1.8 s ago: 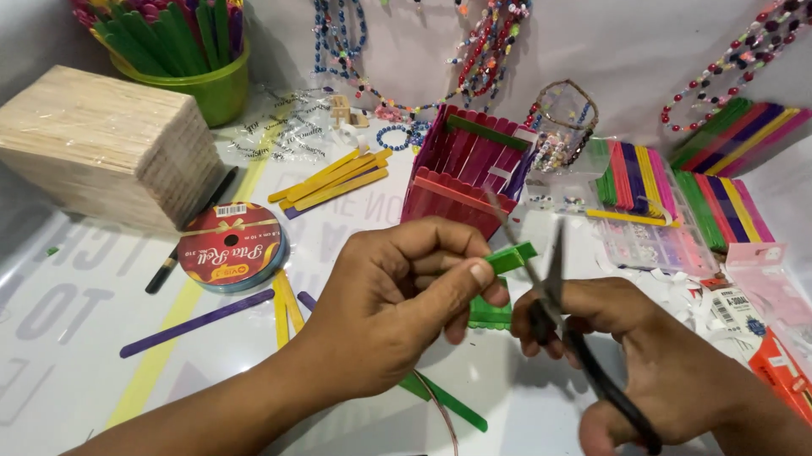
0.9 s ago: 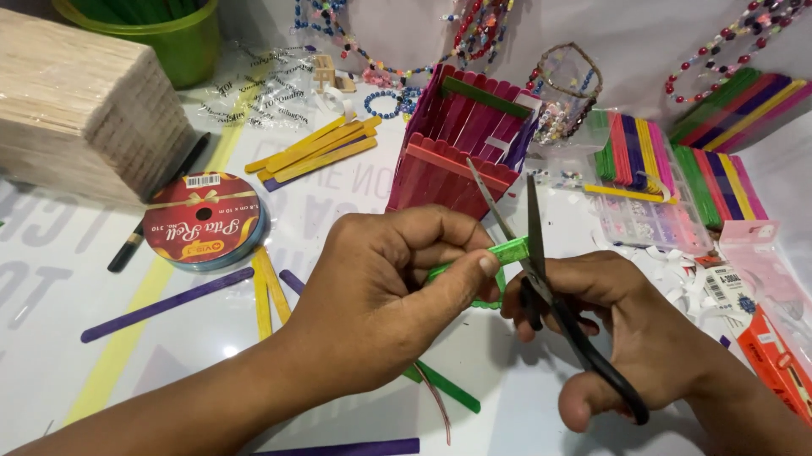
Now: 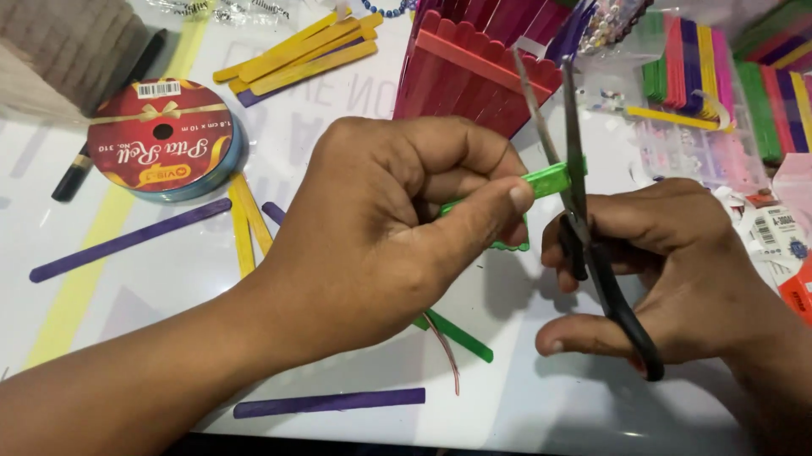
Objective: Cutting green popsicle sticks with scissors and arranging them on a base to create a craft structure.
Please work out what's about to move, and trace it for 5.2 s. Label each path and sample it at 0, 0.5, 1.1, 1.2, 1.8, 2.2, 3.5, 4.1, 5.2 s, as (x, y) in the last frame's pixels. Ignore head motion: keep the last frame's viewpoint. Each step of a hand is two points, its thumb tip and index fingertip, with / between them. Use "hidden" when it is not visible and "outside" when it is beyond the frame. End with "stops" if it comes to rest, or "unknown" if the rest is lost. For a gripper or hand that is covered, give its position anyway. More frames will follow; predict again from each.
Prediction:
black scissors with red-lined handles: (584, 234) (663, 180) (703, 158) (692, 163) (600, 167) stops
stack of short green stick pieces: (520, 190) (533, 189) (546, 176) (540, 172) (547, 211) (548, 231) (724, 147) (553, 338) (554, 241)
left hand: (524, 195)/(527, 215) (541, 193)/(545, 203) (529, 173)/(540, 179) (526, 171)/(533, 170) (533, 214)/(534, 216) (563, 242)/(557, 226) unknown
right hand: (538, 357)/(550, 264) (554, 294)/(591, 246) (660, 239)/(721, 189) (651, 245)/(725, 185) (624, 216)/(615, 218) (560, 254)/(569, 226) (765, 157)/(756, 162) (581, 339)/(563, 328) (511, 277)/(569, 181)

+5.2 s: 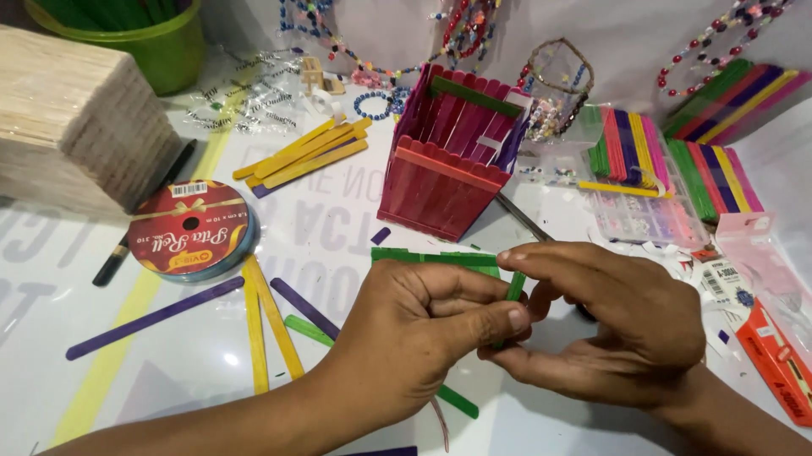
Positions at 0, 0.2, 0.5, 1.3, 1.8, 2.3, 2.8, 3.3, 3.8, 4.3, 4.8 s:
stack of short green stick pieces: (510, 308) (518, 317) (522, 323) (507, 323) (508, 377) (510, 346) (506, 352) (537, 336) (620, 243) (599, 269) (577, 275)
long green popsicle stick: (450, 398) (450, 398) (450, 398) (450, 398) (450, 398) (450, 398) (450, 398) (434, 399) (464, 250) (413, 362) (436, 357)
thin pink wood sliver: (440, 421) (440, 421) (440, 421) (440, 421) (440, 421) (440, 421) (440, 421) (438, 409) (455, 245) (402, 356) hidden
left hand: (522, 319)/(527, 302) (530, 333)/(536, 317) (533, 341)/(541, 319) (522, 344)/(518, 319) (521, 399)/(526, 378) (356, 117)/(400, 158) (376, 311)/(373, 314) (404, 364)/(399, 372) (438, 273)/(445, 268) (348, 359)/(367, 376) (368, 354)/(431, 342)
right hand: (481, 339)/(514, 261) (488, 352)/(527, 272) (489, 362)/(530, 277) (526, 370)/(519, 282) (533, 353)/(520, 343) (523, 327)/(521, 331) (518, 326)/(523, 340) (553, 312)/(554, 315) (647, 216)/(623, 213) (632, 242)/(614, 242) (604, 253)/(600, 250)

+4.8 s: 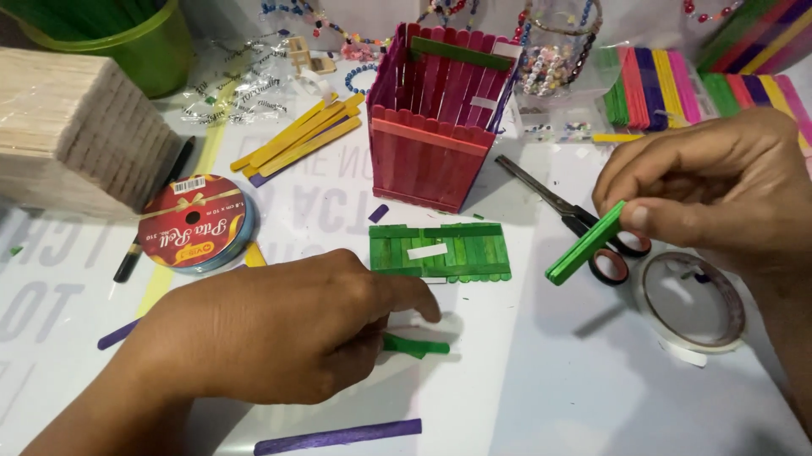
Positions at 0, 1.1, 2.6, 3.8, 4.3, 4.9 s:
stack of short green stick pieces: (586, 243) (563, 278) (630, 218) (520, 316) (510, 314) (535, 268)
long green popsicle stick: (409, 345) (414, 291) (398, 263) (460, 356) (467, 363) (467, 329)
thin pink wood sliver: hidden (359, 383) hidden (262, 311) stops
left hand: (364, 339)/(433, 323) (446, 228)/(447, 236) (434, 214)/(437, 216) (505, 326)/(512, 310) (520, 328)/(528, 305) (503, 294)/(513, 263)
right hand: (616, 216)/(612, 213) (594, 247)/(586, 247) (670, 187)/(658, 172) (545, 295)/(536, 275) (535, 288)/(530, 273) (566, 240)/(559, 231)

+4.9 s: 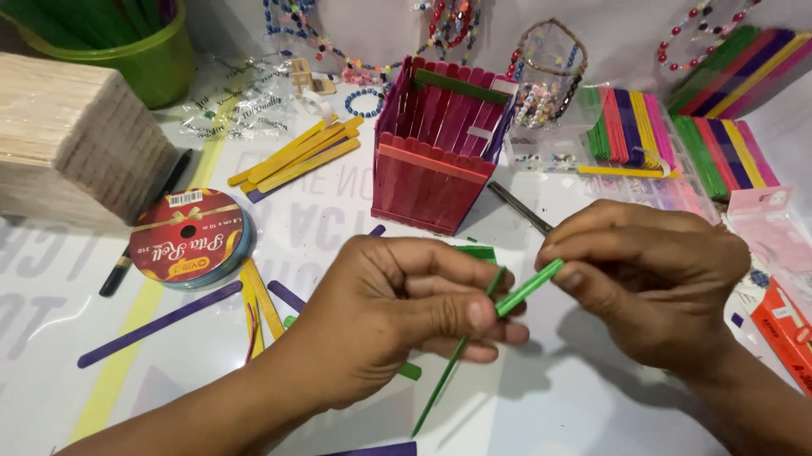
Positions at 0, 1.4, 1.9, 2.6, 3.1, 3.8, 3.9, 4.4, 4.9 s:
stack of short green stick pieces: (523, 293) (504, 299) (501, 322) (491, 323) (491, 323) (501, 370) (507, 376) (503, 435) (498, 361)
long green popsicle stick: (459, 351) (496, 299) (466, 369) (466, 369) (464, 375) (463, 406) (462, 409) (446, 453) (465, 400)
left hand: (494, 318)/(502, 287) (510, 328)/(500, 282) (511, 331)/(519, 301) (506, 334)/(508, 307) (508, 342)/(509, 308) (520, 392)/(473, 323) (519, 403)/(473, 331) outside/(478, 382) (515, 374)/(450, 310)
right hand: (552, 268)/(545, 258) (521, 312)/(487, 338) (514, 303)/(513, 269) (504, 303)/(502, 281) (504, 302)/(506, 276) (515, 368)/(517, 334) (541, 386)/(525, 338) (547, 426)/(519, 397) (522, 346)/(508, 311)

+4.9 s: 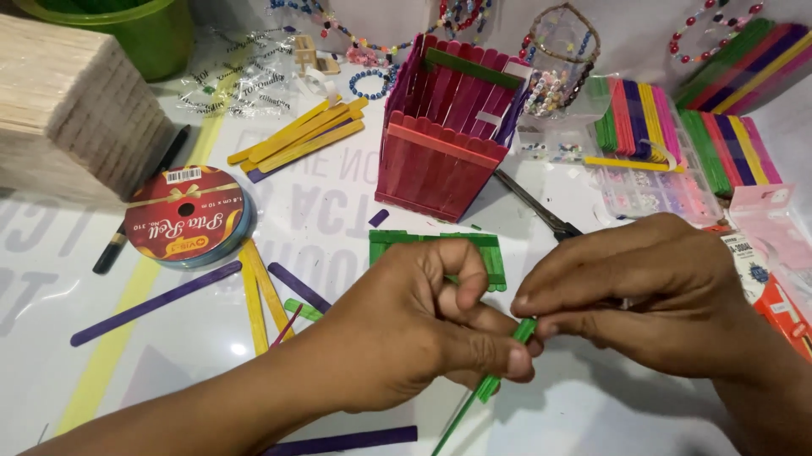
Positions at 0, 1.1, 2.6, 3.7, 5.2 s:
stack of short green stick pieces: (509, 355) (493, 282) (513, 296) (506, 275) (525, 361)
long green popsicle stick: (475, 393) (501, 322) (522, 294) (526, 198) (587, 304)
left hand: (526, 368)/(460, 302) (501, 288)/(501, 241) (511, 310)/(506, 280) (522, 289)/(525, 276) (536, 378)/(544, 385)
right hand: (533, 340)/(520, 304) (502, 319)/(480, 310) (567, 322)/(542, 287) (483, 345)/(540, 229) (590, 383)/(531, 329)

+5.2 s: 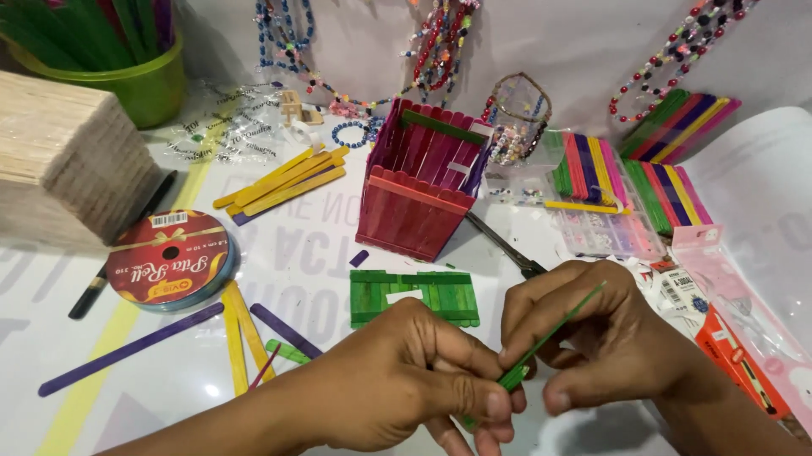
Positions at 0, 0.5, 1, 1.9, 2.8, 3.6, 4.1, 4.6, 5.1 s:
black scissors with red-lined handles: (523, 262) (523, 262) (523, 262) (577, 288) (491, 360) (497, 361) (527, 332) (474, 370) (490, 373)
stack of short green stick pieces: (497, 390) (521, 393) (445, 291) (438, 308) (474, 355) (432, 335) (421, 333) (421, 367) (424, 381)
long green popsicle stick: (548, 336) (572, 349) (472, 214) (464, 232) (511, 314) (438, 255) (486, 258) (500, 303) (510, 320)
left hand: (508, 406)/(516, 414) (523, 421)/(520, 416) (456, 291)/(467, 287) (444, 318)/(462, 310) (478, 377)/(501, 369) (444, 365)/(453, 377) (430, 344)/(447, 344) (430, 378)/(437, 384) (427, 392)/(442, 403)
right hand: (551, 406)/(501, 360) (516, 399)/(517, 379) (580, 300)/(578, 284) (619, 301)/(565, 268) (521, 455)/(489, 391) (540, 404)/(504, 421) (616, 453)/(517, 353) outside/(488, 386) outside/(479, 372)

